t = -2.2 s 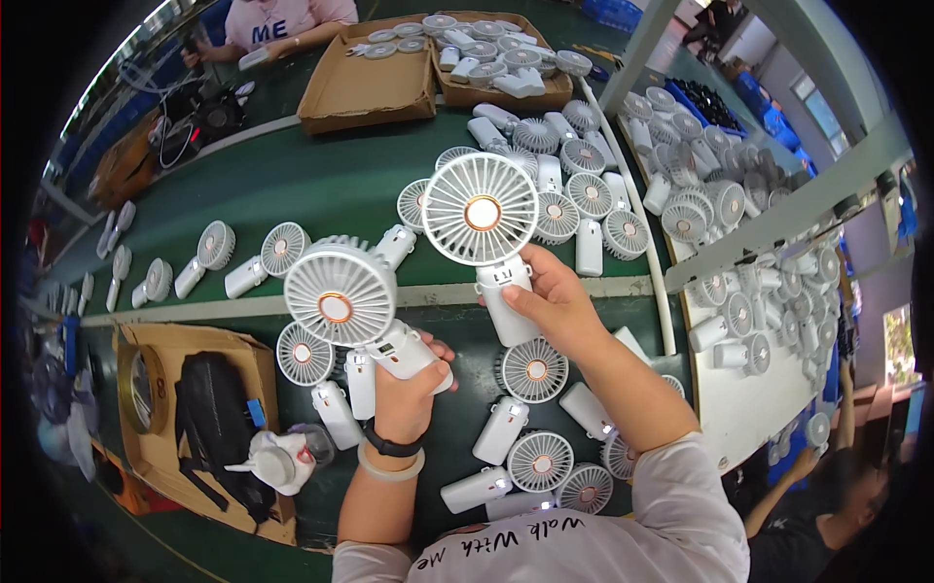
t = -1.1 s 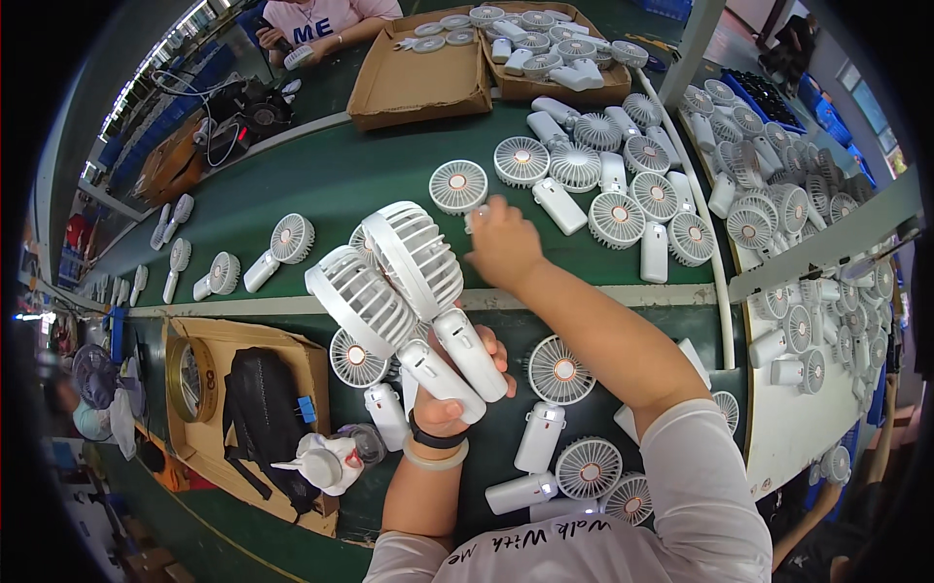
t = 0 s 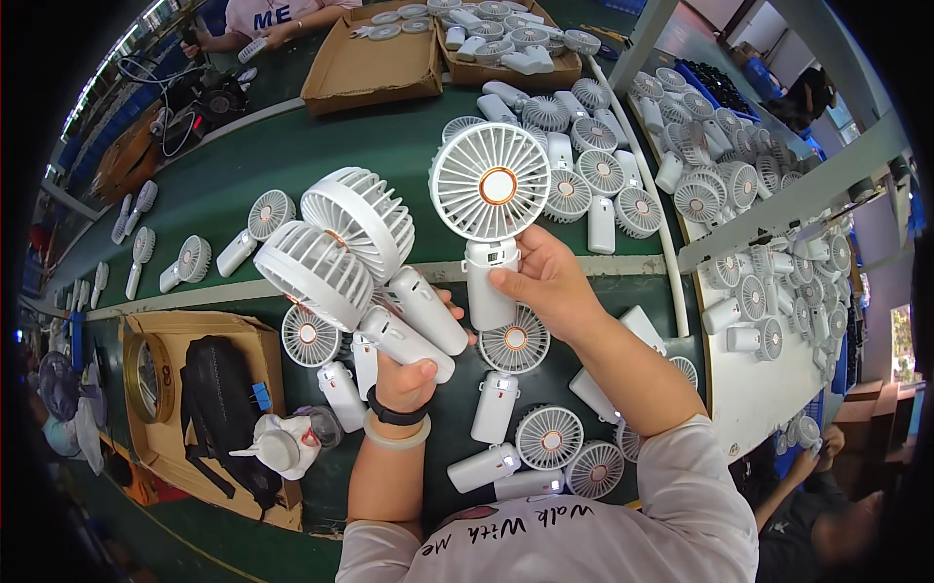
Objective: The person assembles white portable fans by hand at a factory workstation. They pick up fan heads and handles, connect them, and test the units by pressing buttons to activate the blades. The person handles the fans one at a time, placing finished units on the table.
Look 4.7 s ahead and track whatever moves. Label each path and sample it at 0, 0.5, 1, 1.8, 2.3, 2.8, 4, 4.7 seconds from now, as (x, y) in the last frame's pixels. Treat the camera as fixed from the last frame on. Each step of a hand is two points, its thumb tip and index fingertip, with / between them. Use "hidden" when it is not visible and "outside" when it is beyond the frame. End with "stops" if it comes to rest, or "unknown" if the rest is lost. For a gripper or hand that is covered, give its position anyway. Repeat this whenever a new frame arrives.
white handheld fan: (343, 296) (350, 303) (322, 314) (410, 323) (631, 344) (725, 338) hidden hidden
white handheld fan: (378, 248) (391, 255) (363, 274) (462, 293) (664, 352) (743, 352) hidden hidden
white handheld fan: (492, 211) (488, 207) (417, 238) (519, 285) (715, 382) (781, 380) hidden hidden
white handheld fan: (460, 133) (469, 143) (476, 150) (591, 314) stops
white handheld fan: (260, 226) (260, 226) (260, 226) (260, 226) (260, 226) (433, 208) (477, 235) (436, 226)
white handheld fan: (565, 189) (565, 189) (565, 189) (565, 189) (565, 189) (565, 189) (564, 191) (501, 206)
left hand: (435, 364)/(416, 279) (449, 365)/(428, 272) (395, 397)/(420, 294) (487, 435)/(504, 331) (576, 471)/(577, 443) (392, 241)/(398, 212) (495, 291)/(476, 250) (470, 277)/(449, 240)
right hand: (491, 273)/(485, 222) (491, 262)/(485, 219) (484, 193)/(494, 170) (589, 390)/(624, 322) (711, 401)/(627, 358) (767, 400)/(722, 349) (575, 214)/(577, 182) (527, 233)/(518, 208)

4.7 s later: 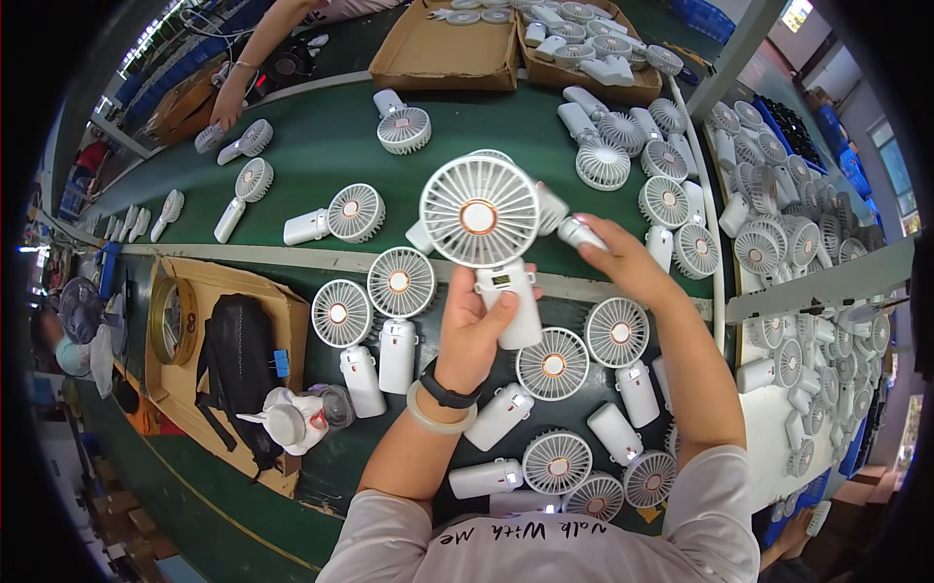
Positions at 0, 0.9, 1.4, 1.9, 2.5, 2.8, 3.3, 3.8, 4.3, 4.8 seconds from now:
white handheld fan: (486, 238) (479, 237) (499, 250) (502, 261) (489, 263) (467, 256) (460, 291) (481, 334) (497, 366) (494, 363)
white handheld fan: (559, 219) (610, 216) (610, 215) (594, 225) (526, 228) (515, 220) (512, 249) (531, 298) (546, 322) (539, 319)
white handheld fan: (663, 214) (663, 214) (663, 214) (663, 214) (665, 207) (658, 204) (680, 258) (629, 290) (628, 299) (617, 303)
left hand: (513, 293)/(499, 248) (547, 311)/(533, 277) (559, 330)/(543, 252) (565, 343)/(545, 249) (556, 339)/(539, 258) (531, 346)/(531, 264) (511, 381)/(523, 282) (528, 424)/(547, 323) (548, 447)/(566, 338) (547, 438)/(557, 334)
right hand: (580, 252)/(576, 224) (599, 278)/(602, 226) (599, 277)/(607, 228) (591, 287)/(594, 239) (642, 241)/(660, 226) (642, 247)/(656, 240) (711, 312)/(659, 291) (630, 371)/(628, 313) (623, 378)/(627, 320) (617, 372)/(623, 325)

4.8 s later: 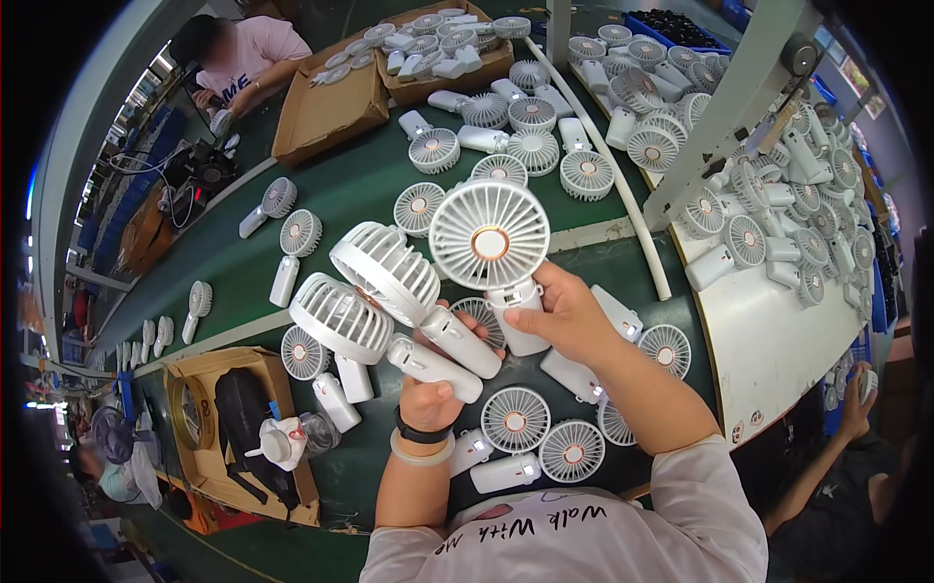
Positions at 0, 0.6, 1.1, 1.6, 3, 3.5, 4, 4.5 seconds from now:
white handheld fan: (372, 335) (368, 366) (372, 381) (393, 404) (700, 272) hidden hidden hidden
white handheld fan: (409, 291) (406, 325) (411, 343) (435, 353) (737, 287) hidden hidden hidden
white handheld fan: (495, 255) (496, 273) (538, 267) (537, 277) (760, 322) (786, 194) hidden hidden
white handheld fan: (419, 211) (419, 211) (419, 211) (419, 211) (408, 195) (427, 268) (366, 290) (378, 263)
left hand: (450, 389)/(441, 300) (448, 423)/(456, 314) (445, 448)/(455, 343) (471, 459)/(458, 340) (382, 247)/(407, 235) (430, 349)/(469, 307) (429, 332)/(408, 293) (411, 309)/(394, 267)
right hand: (505, 313)/(498, 271) (500, 344)/(495, 281) (526, 333)/(524, 280) (524, 343)/(524, 285) (772, 360)/(719, 295) (812, 189)/(793, 193) (747, 207)/(753, 189) (479, 244)/(457, 232)

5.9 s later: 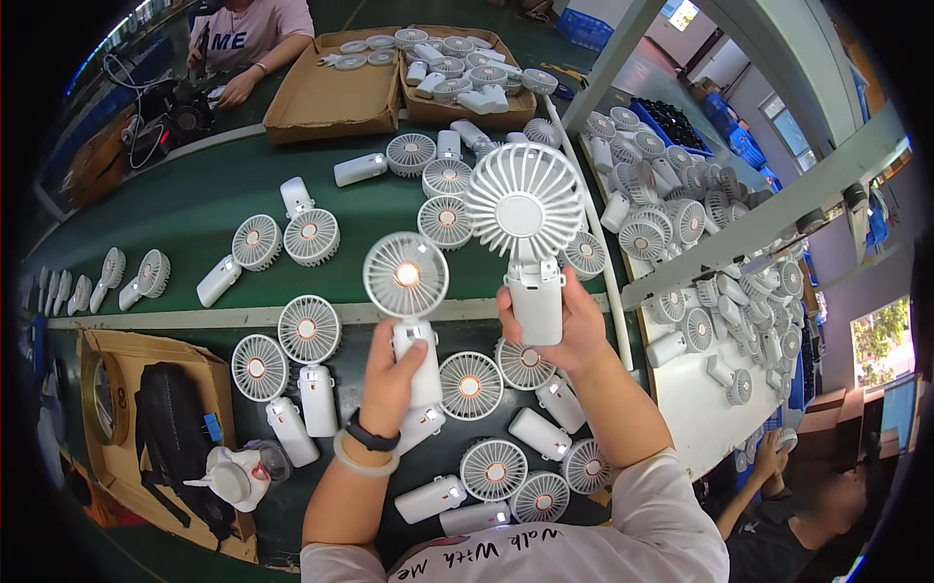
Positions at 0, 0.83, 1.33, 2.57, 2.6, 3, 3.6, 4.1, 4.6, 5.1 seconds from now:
white handheld fan: (410, 303) (390, 277) (380, 283) (327, 293) (329, 293) (348, 298) (357, 317) (369, 327) (376, 293) (354, 303)
white handheld fan: (528, 226) (488, 233) (475, 241) (378, 259) (379, 259) (398, 275) (397, 280) (410, 289) (346, 228) (397, 266)
white handheld fan: (445, 223) (445, 223) (445, 223) (509, 249) (508, 254) (495, 251) (478, 262) (476, 264) (452, 236) (489, 77)
left hand: (421, 345)/(414, 319) (425, 322)/(407, 286) (396, 322)/(398, 278) (316, 334)/(381, 272) (321, 333)/(391, 274) (341, 334)/(415, 283) (366, 354)/(418, 289) (383, 365)/(409, 282) (401, 319)/(399, 279) (340, 332)/(388, 285)
right hand: (574, 277)/(512, 268) (482, 296)/(476, 250) (476, 298)/(470, 256) (552, 296)/(491, 266) (564, 303)/(487, 282) (496, 316)/(485, 275) (482, 319)/(478, 277) (479, 317)/(472, 279) (467, 306)/(461, 296) (476, 101)/(479, 95)

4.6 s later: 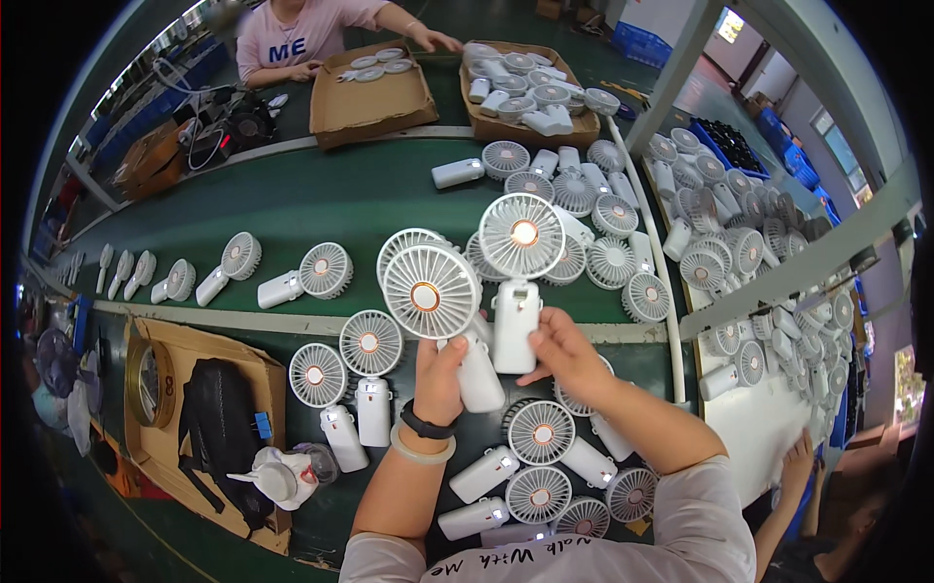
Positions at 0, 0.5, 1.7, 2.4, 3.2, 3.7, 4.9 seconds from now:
white handheld fan: (441, 313) (420, 325) (323, 381) (325, 410) (334, 420) (323, 436) (317, 446)
white handheld fan: (413, 248) (464, 290) (353, 310) (346, 354) (350, 372) (338, 382) (338, 393)
white handheld fan: (520, 262) (553, 98) hidden hidden hidden hidden hidden
white handheld fan: (482, 258) (482, 258) (481, 478) (453, 514) stops
white handheld fan: (566, 251) (566, 251) (566, 251) (540, 433) (579, 490) stops
white handheld fan: (609, 262) (609, 262) (609, 262) (609, 262) (628, 443) (649, 482) (649, 482)
white handheld fan: (647, 289) (647, 289) (647, 289) (647, 289) (647, 289) (636, 313) (612, 443)
white handheld fan: (314, 274) (314, 274) (314, 274) (314, 274) (314, 274) (314, 274) (545, 282)
left hand: (465, 341)/(464, 300) (404, 352)/(455, 309) (336, 433)/(382, 329) (325, 450)/(360, 372) (331, 447)/(364, 387) (323, 469)/(353, 399) (319, 477)/(360, 404)
right hand: (530, 332)/(524, 320) (541, 123)/(543, 116) (531, 494)/(503, 460) (572, 465)/(539, 411) (637, 435)/(611, 409) (634, 349)/(618, 286) (559, 277)/(541, 272)

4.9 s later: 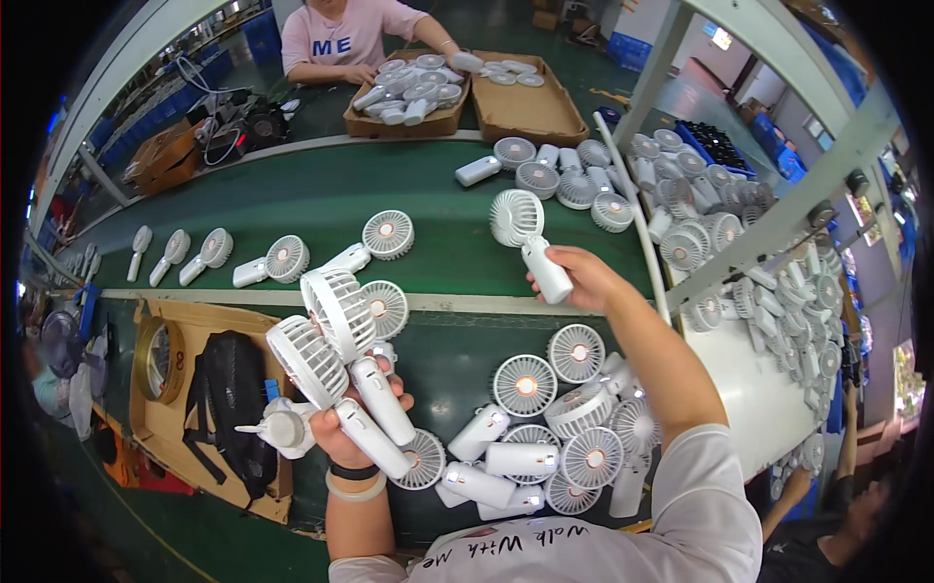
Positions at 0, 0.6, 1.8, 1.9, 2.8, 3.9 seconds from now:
white handheld fan: (328, 386) (425, 376) (651, 344) (666, 376) (720, 406) hidden
white handheld fan: (352, 338) (463, 322) (680, 357) (709, 377) (737, 414) hidden
white handheld fan: (527, 238) (595, 311) (721, 404) (754, 421) (761, 423) hidden
white handheld fan: (382, 321) (382, 321) (382, 321) (382, 321) (543, 348) (464, 365)
left hand: (328, 414)/(369, 351) (424, 410)/(473, 341) (628, 491)/(645, 383) (556, 449)/(557, 381) (506, 409)/(533, 377) (501, 447)/(487, 366)
right hand: (546, 254)/(532, 253) (587, 361)/(574, 319) (674, 469)/(632, 382) (742, 460)/(683, 402) (762, 427)/(738, 399) (540, 463)/(530, 418)

